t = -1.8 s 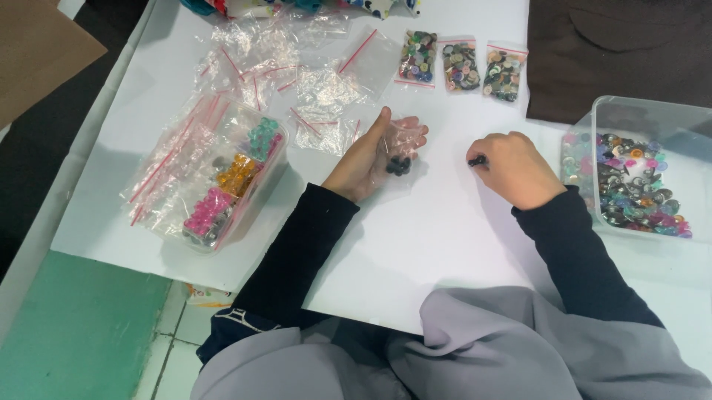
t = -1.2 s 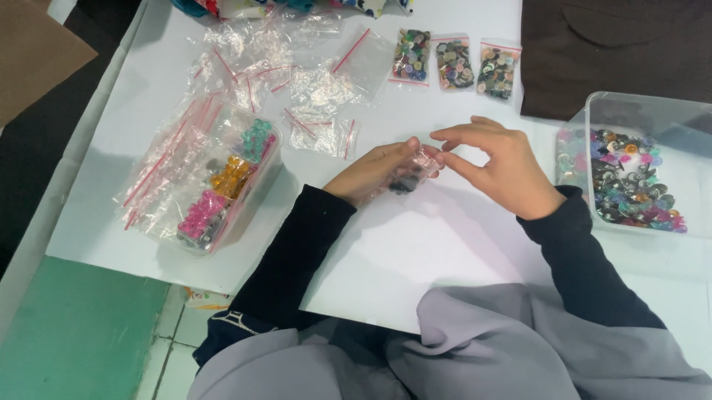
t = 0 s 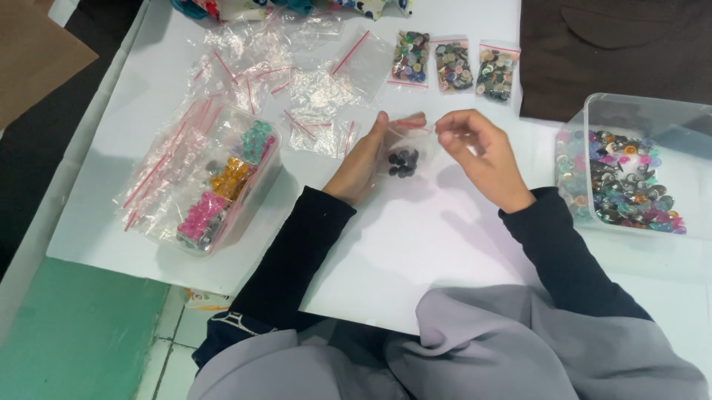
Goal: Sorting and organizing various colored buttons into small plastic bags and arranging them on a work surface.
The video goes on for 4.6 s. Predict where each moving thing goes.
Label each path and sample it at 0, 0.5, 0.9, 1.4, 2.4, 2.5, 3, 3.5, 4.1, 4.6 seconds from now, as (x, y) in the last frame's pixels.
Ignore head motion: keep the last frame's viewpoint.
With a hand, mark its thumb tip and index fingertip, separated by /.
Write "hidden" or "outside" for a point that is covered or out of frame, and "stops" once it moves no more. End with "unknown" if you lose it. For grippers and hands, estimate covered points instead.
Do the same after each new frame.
small zip bag of black buttons: (405, 151) (422, 142) (429, 138) (429, 146) (438, 139) (438, 139) (436, 139) (436, 139) (438, 139) (431, 144)
left hand: (383, 104)/(423, 125) (395, 121)/(414, 115) (419, 156)/(420, 145) (413, 161)/(418, 154) (420, 165)/(420, 154) (420, 165)/(419, 154) (415, 157)/(416, 154) (411, 151)/(415, 147) (411, 152)/(414, 149) (414, 161)/(416, 152)
right hand: (440, 134)/(437, 123) (428, 148)/(425, 143) (425, 156)/(426, 140) (416, 167)/(419, 154) (431, 159)/(434, 141) (430, 161)/(434, 141) (431, 158)/(433, 136) (427, 160)/(430, 137) (431, 159)/(434, 135) (433, 149)/(425, 140)

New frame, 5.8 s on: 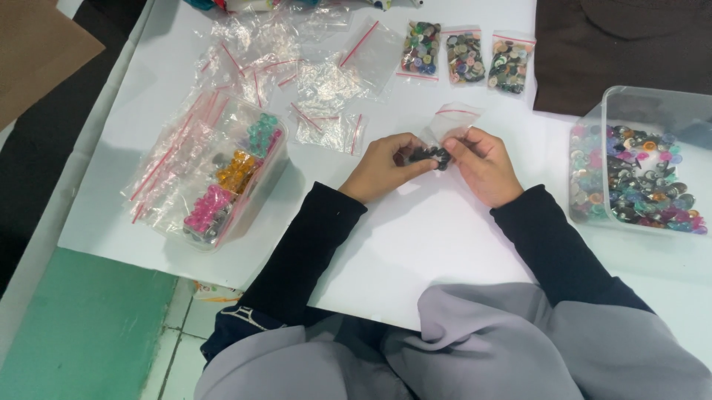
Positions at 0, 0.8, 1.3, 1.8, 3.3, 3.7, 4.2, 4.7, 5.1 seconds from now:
small zip bag of black buttons: (442, 140) (440, 137) (437, 139) (421, 167) (260, 103) (234, 153) (226, 158) (228, 163) (230, 162)
left hand: (435, 165)/(428, 154) (432, 152)/(433, 146) (424, 152)/(424, 139) (418, 151)/(424, 142) (223, 198)/(223, 181) (234, 209)/(233, 191) (229, 211)/(218, 190) (232, 210)/(216, 190) (236, 209)/(217, 192)
right hand: (442, 140)/(438, 141) (439, 149)/(437, 138) (438, 152)/(439, 130) (442, 141)/(433, 140) (268, 80)/(262, 77) (238, 138)/(223, 126) (229, 142)/(208, 114) (227, 144)/(207, 132) (240, 146)/(218, 141)

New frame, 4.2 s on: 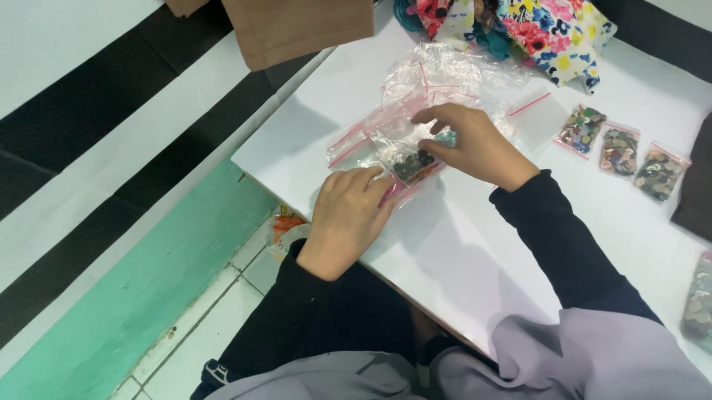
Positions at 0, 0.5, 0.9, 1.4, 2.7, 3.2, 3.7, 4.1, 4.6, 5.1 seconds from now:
left hand: (391, 202)/(390, 181) (391, 201)/(386, 180) (393, 201)/(387, 182) (500, 241)/(502, 232) outside outside outside outside outside outside
right hand: (421, 147)/(414, 119) (421, 149)/(406, 132) (425, 154)/(407, 142) (542, 190)/(534, 175) outside outside outside outside outside outside

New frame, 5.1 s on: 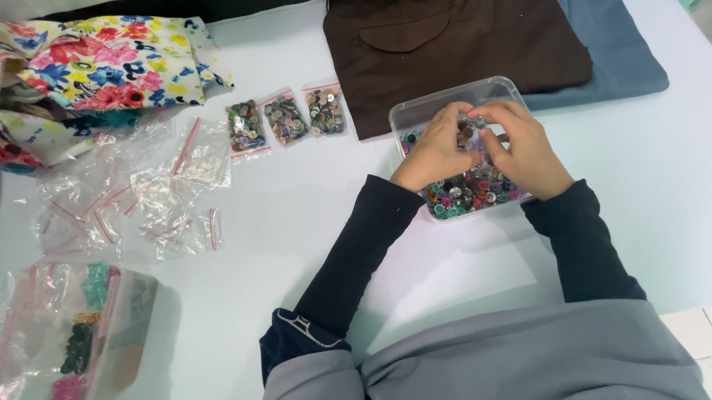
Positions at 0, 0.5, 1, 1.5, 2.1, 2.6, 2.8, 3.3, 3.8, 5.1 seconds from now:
round brown button: hidden hidden hidden hidden hidden hidden hidden hidden (485, 122) (361, 189)
left hand: (480, 157)/(473, 110) (452, 184)/(454, 149) (465, 134)/(463, 117) (471, 130)/(475, 116) (480, 130)/(472, 117) (457, 146)/(464, 137) (454, 156)/(459, 148) (455, 149)/(460, 140) (452, 100)/(452, 78) (343, 207)/(342, 197)
right hand: (484, 131)/(470, 113) (459, 184)/(459, 153) (486, 130)/(470, 123) (478, 143)/(476, 129) (452, 196)/(462, 157) (475, 157)/(473, 142) (477, 147)/(476, 127) (480, 151)/(474, 125) (480, 129)/(485, 120) (364, 194)/(360, 186)

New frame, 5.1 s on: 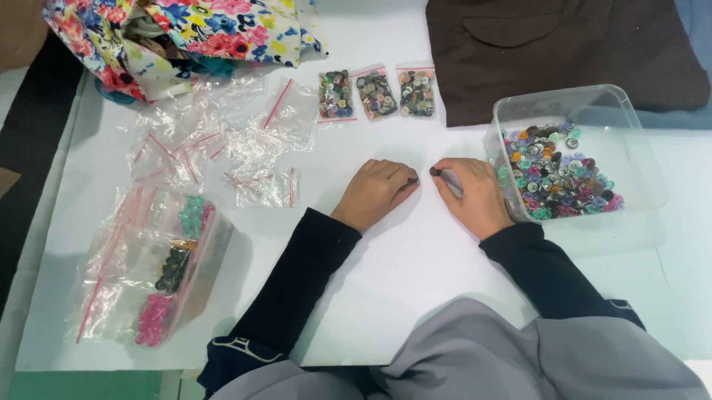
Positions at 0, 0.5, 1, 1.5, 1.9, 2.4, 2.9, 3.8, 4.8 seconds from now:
round brown button: (413, 180) (413, 178) (403, 180) (392, 181) stops
round brown button: (435, 172) (435, 170) (427, 173) (419, 176) stops
round brown button: hidden hidden hidden hidden hidden hidden (579, 97) (388, 150) (365, 180)
left hand: (413, 187)/(414, 177) (415, 185)/(414, 175) (478, 185)/(483, 168) (531, 161)/(534, 158) (524, 157)/(526, 152) (538, 153)/(537, 151) (575, 101)/(576, 88) (396, 155)/(391, 141) (369, 189)/(371, 175)
right hand: (438, 177)/(437, 169) (436, 179)/(436, 171) (495, 184)/(489, 179) (539, 175)/(542, 169) (536, 172)/(538, 163) (547, 158)/(546, 147) (556, 139)/(571, 120) (448, 215)/(447, 215) (389, 185)/(386, 165)

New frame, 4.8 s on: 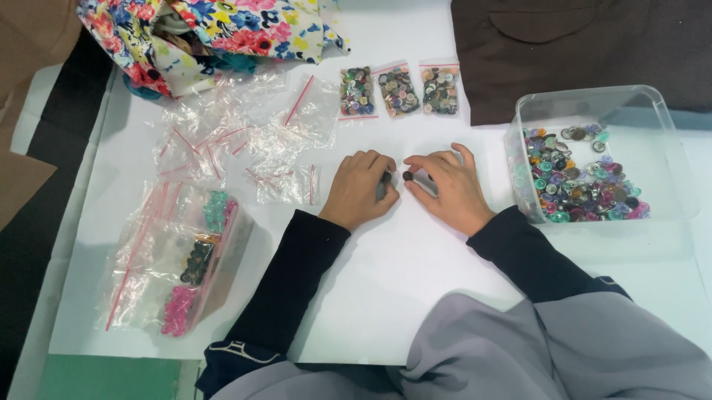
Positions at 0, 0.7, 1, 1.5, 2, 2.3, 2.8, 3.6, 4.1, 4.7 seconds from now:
handful of mixed buttons: hidden hidden hidden hidden hidden hidden hidden (569, 190) (616, 140) (607, 141)
left hand: (390, 186)/(392, 172) (388, 184)/(389, 173) (399, 187)/(400, 167) (402, 185)/(405, 175) (402, 183)/(404, 171) (403, 184)/(406, 168) (480, 213)/(481, 197) (557, 200)/(543, 167) (603, 144)/(618, 129) (598, 148)/(615, 121)
right hand: (410, 182)/(408, 162) (452, 178)/(445, 162) (454, 174)/(448, 161) (435, 181)/(434, 169) (435, 181)/(432, 168) (435, 180)/(436, 161) (573, 149)/(575, 146) (549, 209)/(554, 176) (622, 140)/(616, 134) (633, 146)/(614, 119)

